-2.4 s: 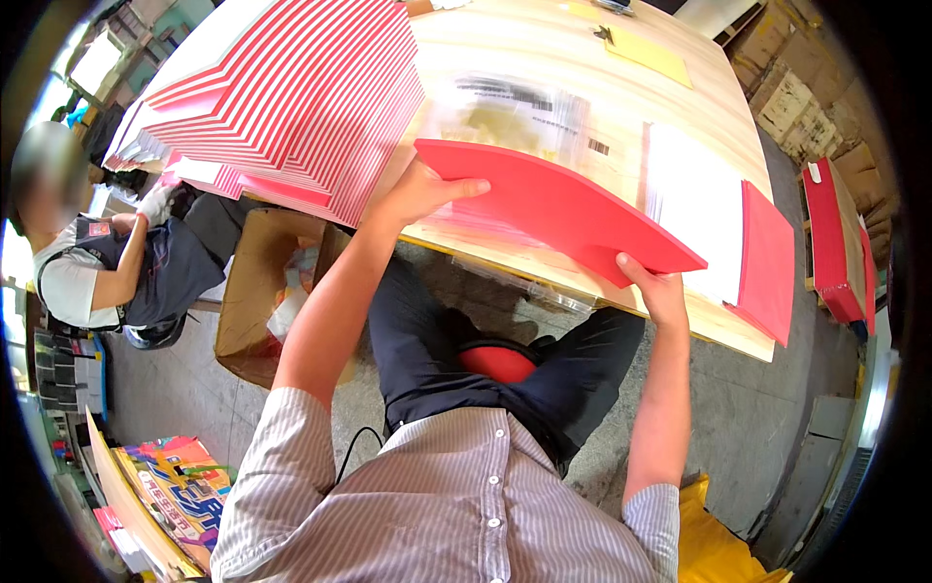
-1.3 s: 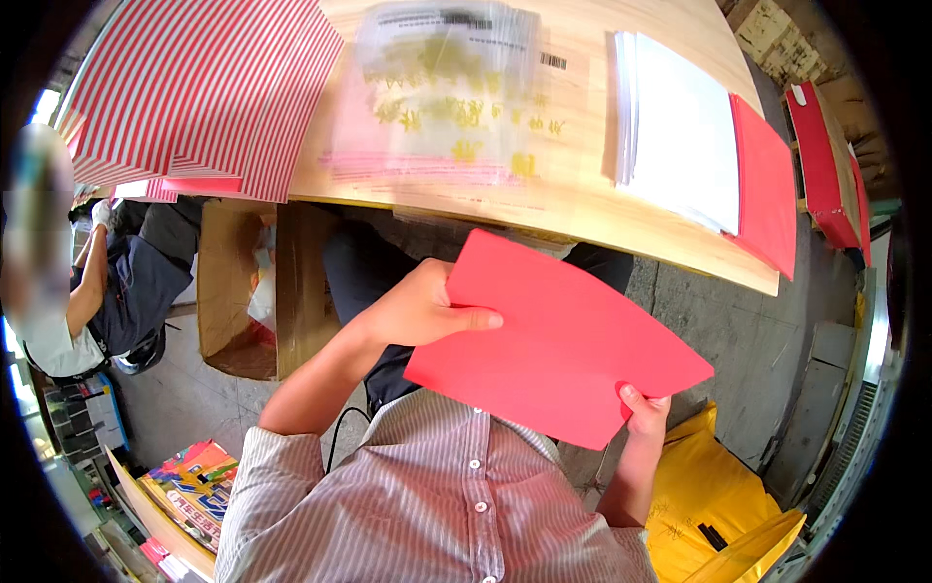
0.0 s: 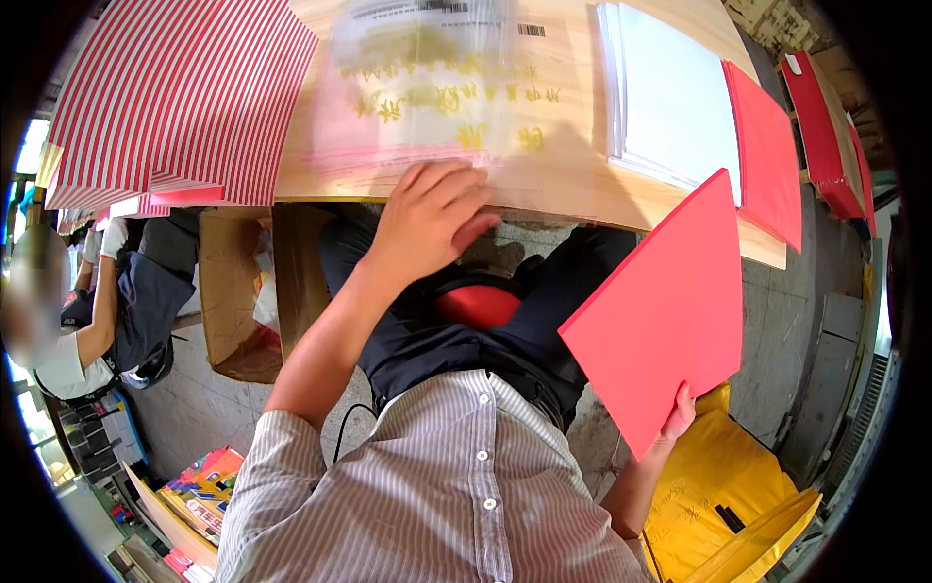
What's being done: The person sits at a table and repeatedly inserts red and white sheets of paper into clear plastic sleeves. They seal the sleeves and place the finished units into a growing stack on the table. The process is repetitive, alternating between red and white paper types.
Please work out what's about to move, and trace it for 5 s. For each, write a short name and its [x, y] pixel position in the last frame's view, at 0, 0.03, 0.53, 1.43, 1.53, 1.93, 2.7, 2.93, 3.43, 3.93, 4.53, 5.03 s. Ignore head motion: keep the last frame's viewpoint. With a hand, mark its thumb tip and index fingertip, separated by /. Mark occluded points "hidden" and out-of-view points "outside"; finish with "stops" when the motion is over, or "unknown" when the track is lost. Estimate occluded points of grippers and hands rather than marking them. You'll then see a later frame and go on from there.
stack of red paper sheets: [667, 313] [667, 313] [625, 340] [590, 346] [590, 346] [575, 348] [562, 343] [572, 335] [593, 320] [587, 314] [587, 319] [605, 336]
clear plastic sleeve with gold lettering: [488, 95] [488, 95] [496, 107] [499, 109] [499, 110] [491, 109] [492, 108] [493, 116] [480, 124] [475, 115] [487, 115] [504, 124]
left hand: [484, 219]/[488, 193] [485, 213]/[489, 186] [486, 207]/[488, 189] [482, 206]/[493, 188] [480, 204]/[491, 188] [486, 201]/[492, 180] [483, 196]/[484, 191] [498, 213]/[497, 210] [504, 240]/[515, 229] [501, 228]/[506, 220] [504, 217]/[502, 218] [526, 236]/[526, 232]
right hand: [685, 386]/[681, 355] [684, 386]/[680, 355] [664, 402]/[669, 373] [647, 404]/[652, 378] [645, 406]/[651, 378] [639, 405]/[645, 377] [630, 398]/[636, 370] [635, 395]/[642, 369] [639, 393]/[651, 372] [629, 388]/[646, 365] [629, 394]/[641, 372] [631, 416]/[648, 394]

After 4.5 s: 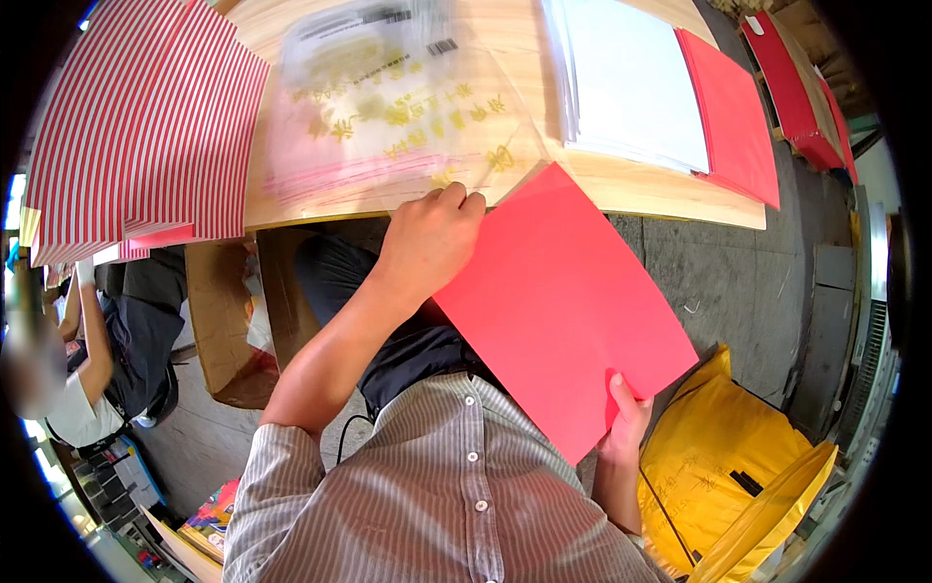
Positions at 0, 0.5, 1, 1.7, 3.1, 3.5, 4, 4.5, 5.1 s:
stack of red paper sheets: [565, 306] [586, 321] [582, 316] [577, 306] [574, 300] [573, 298] [571, 289] [582, 286] [573, 289]
clear plastic sleeve with gold lettering: [437, 118] [455, 124] [435, 128] [426, 127] [422, 121] [420, 123] [421, 135] [428, 135] [431, 133]
left hand: [465, 217]/[462, 218] [489, 232]/[488, 228] [465, 251]/[472, 237] [444, 259]/[458, 238] [434, 254]/[443, 243] [437, 257]/[447, 246] [438, 308]/[428, 268] [456, 291]/[455, 239] [458, 263]/[452, 234]
right hand: [617, 376]/[627, 352] [622, 398]/[637, 373] [624, 386]/[638, 362] [623, 376]/[634, 353] [625, 371]/[638, 347] [627, 366]/[636, 343] [625, 358]/[634, 335] [635, 357]/[645, 333] [639, 359]/[650, 334]

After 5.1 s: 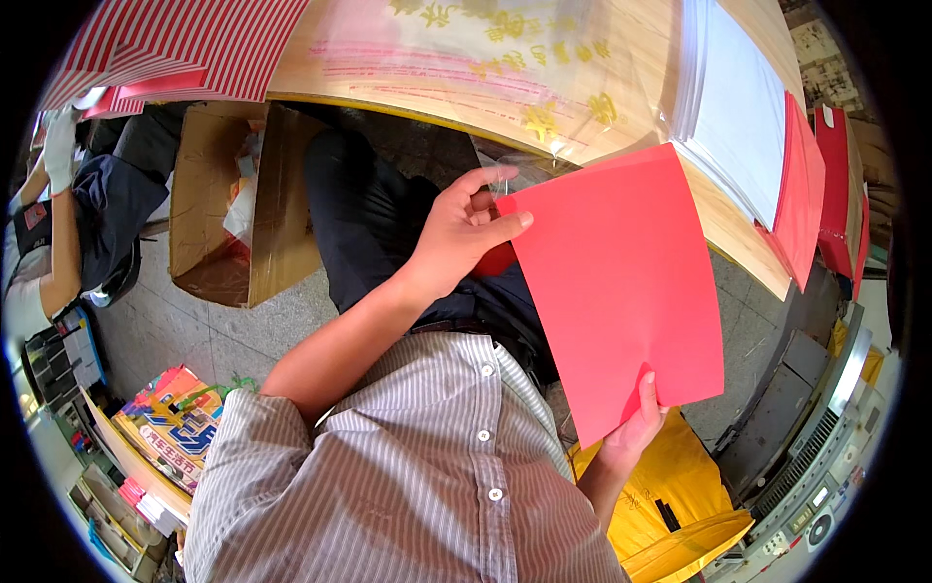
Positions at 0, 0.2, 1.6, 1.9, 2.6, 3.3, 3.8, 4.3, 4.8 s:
stack of red paper sheets: [620, 283] [619, 283] [611, 284] [615, 286] [616, 287] [614, 286] [602, 271] [591, 278] [577, 261]
clear plastic sleeve with gold lettering: [532, 61] [534, 60] [553, 51] [553, 53] [551, 54] [552, 56] [544, 55] [519, 53] [489, 48]
left hand: [520, 211]/[518, 176] [527, 200]/[521, 175] [505, 209]/[521, 190] [505, 214]/[506, 171] [502, 208]/[510, 178] [505, 216]/[508, 174] [500, 217]/[505, 175] [508, 217]/[512, 200] [502, 222]/[504, 212]
right hand: [647, 373]/[662, 352] [646, 375]/[660, 352] [634, 373]/[645, 349] [640, 376]/[651, 355] [643, 377]/[655, 357] [636, 375]/[647, 352] [627, 361]/[640, 338] [618, 369]/[628, 345] [612, 356]/[624, 332]

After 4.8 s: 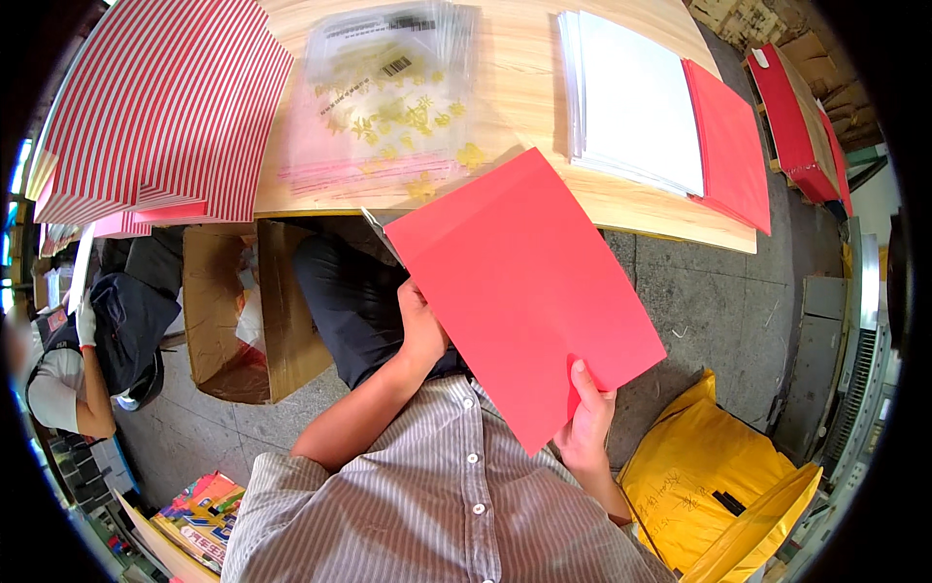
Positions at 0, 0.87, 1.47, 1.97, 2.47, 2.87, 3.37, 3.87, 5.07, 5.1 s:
stack of red paper sheets: [524, 291] [520, 297] [525, 295] [498, 264] [505, 242] [500, 225] [492, 222] [490, 180] [475, 124] [475, 126]
clear plastic sleeve with gold lettering: [411, 140] [398, 149] [425, 157] [415, 156] [439, 144] [464, 173] [466, 174] [485, 171] [475, 127] [475, 129]
left hand: [456, 278]/[457, 270] [494, 258]/[503, 249] [527, 266]/[535, 256] [506, 261]/[516, 251] [494, 268]/[509, 255] [505, 292]/[516, 270] [493, 284]/[516, 276] [494, 289]/[503, 282] [472, 237]/[489, 244] [471, 236]/[488, 243]
right hand: [579, 361]/[587, 339] [582, 365]/[589, 340] [586, 360]/[593, 334] [562, 335]/[573, 306] [556, 305]/[564, 282] [549, 283]/[551, 264] [548, 308]/[541, 300] [537, 267]/[527, 253] [512, 195]/[512, 180] [510, 195]/[511, 180]

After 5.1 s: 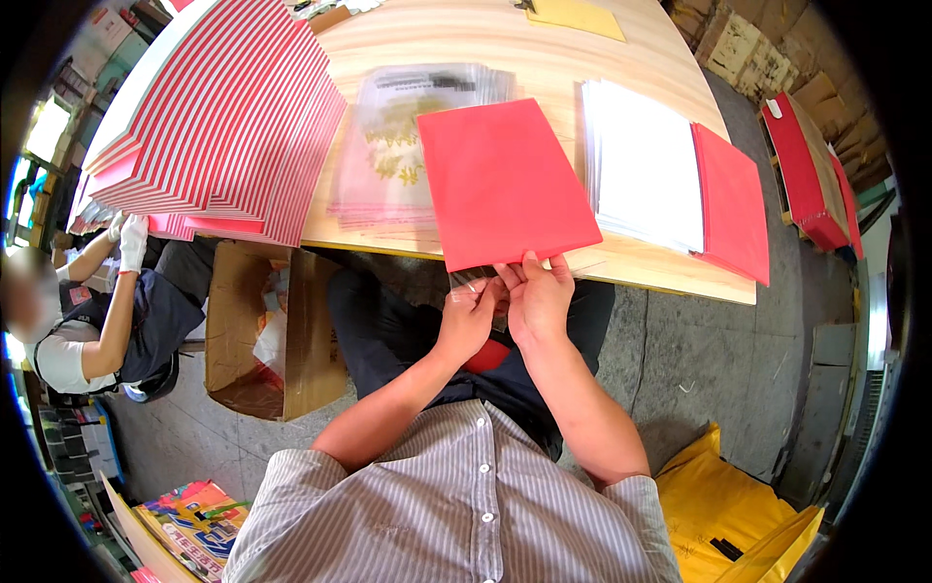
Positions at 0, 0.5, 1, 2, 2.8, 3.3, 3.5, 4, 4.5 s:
thin adhesive backing strip: hidden hidden hidden hidden hidden hidden [567, 290] [331, 318] hidden
left hand: [494, 283]/[509, 290] [470, 283]/[485, 288] [444, 314]/[439, 311] [570, 281]/[577, 268] [567, 279]/[576, 276] [567, 287]/[573, 286] [550, 315]/[557, 315] [300, 347]/[301, 347] [242, 350]/[229, 339]
right hand: [531, 249]/[533, 235] [530, 269]/[521, 258] [579, 290]/[579, 293] [578, 285]/[574, 279] [590, 281]/[575, 283] [582, 276]/[574, 286] [580, 276]/[574, 285] [599, 278]/[593, 281] [606, 273]/[599, 276]

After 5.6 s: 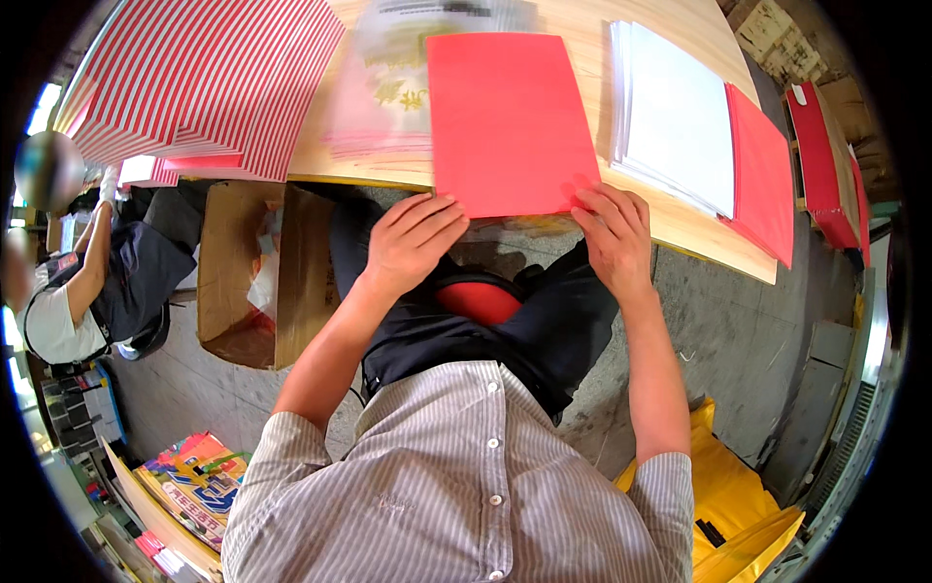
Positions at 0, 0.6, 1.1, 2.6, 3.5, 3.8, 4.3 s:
stack of red paper sheets: [510, 124] [513, 124] [512, 129] [515, 124] [526, 121] [532, 120] [706, 126]
clear plastic sleeve with gold lettering: [510, 124] [513, 124] [512, 129] [515, 124] [526, 121] [532, 120] [706, 126]
left hand: [449, 229]/[459, 221] [461, 218]/[463, 207] [460, 210]/[460, 194] [443, 223]/[444, 204] [443, 213]/[468, 193] [447, 214]/[474, 199] [429, 256]/[438, 229]
right hand: [586, 222]/[581, 210] [574, 217]/[579, 211] [575, 208]/[581, 205] [609, 210]/[606, 188] [554, 228]/[534, 226] [542, 189]/[529, 190] [732, 221]/[732, 215]

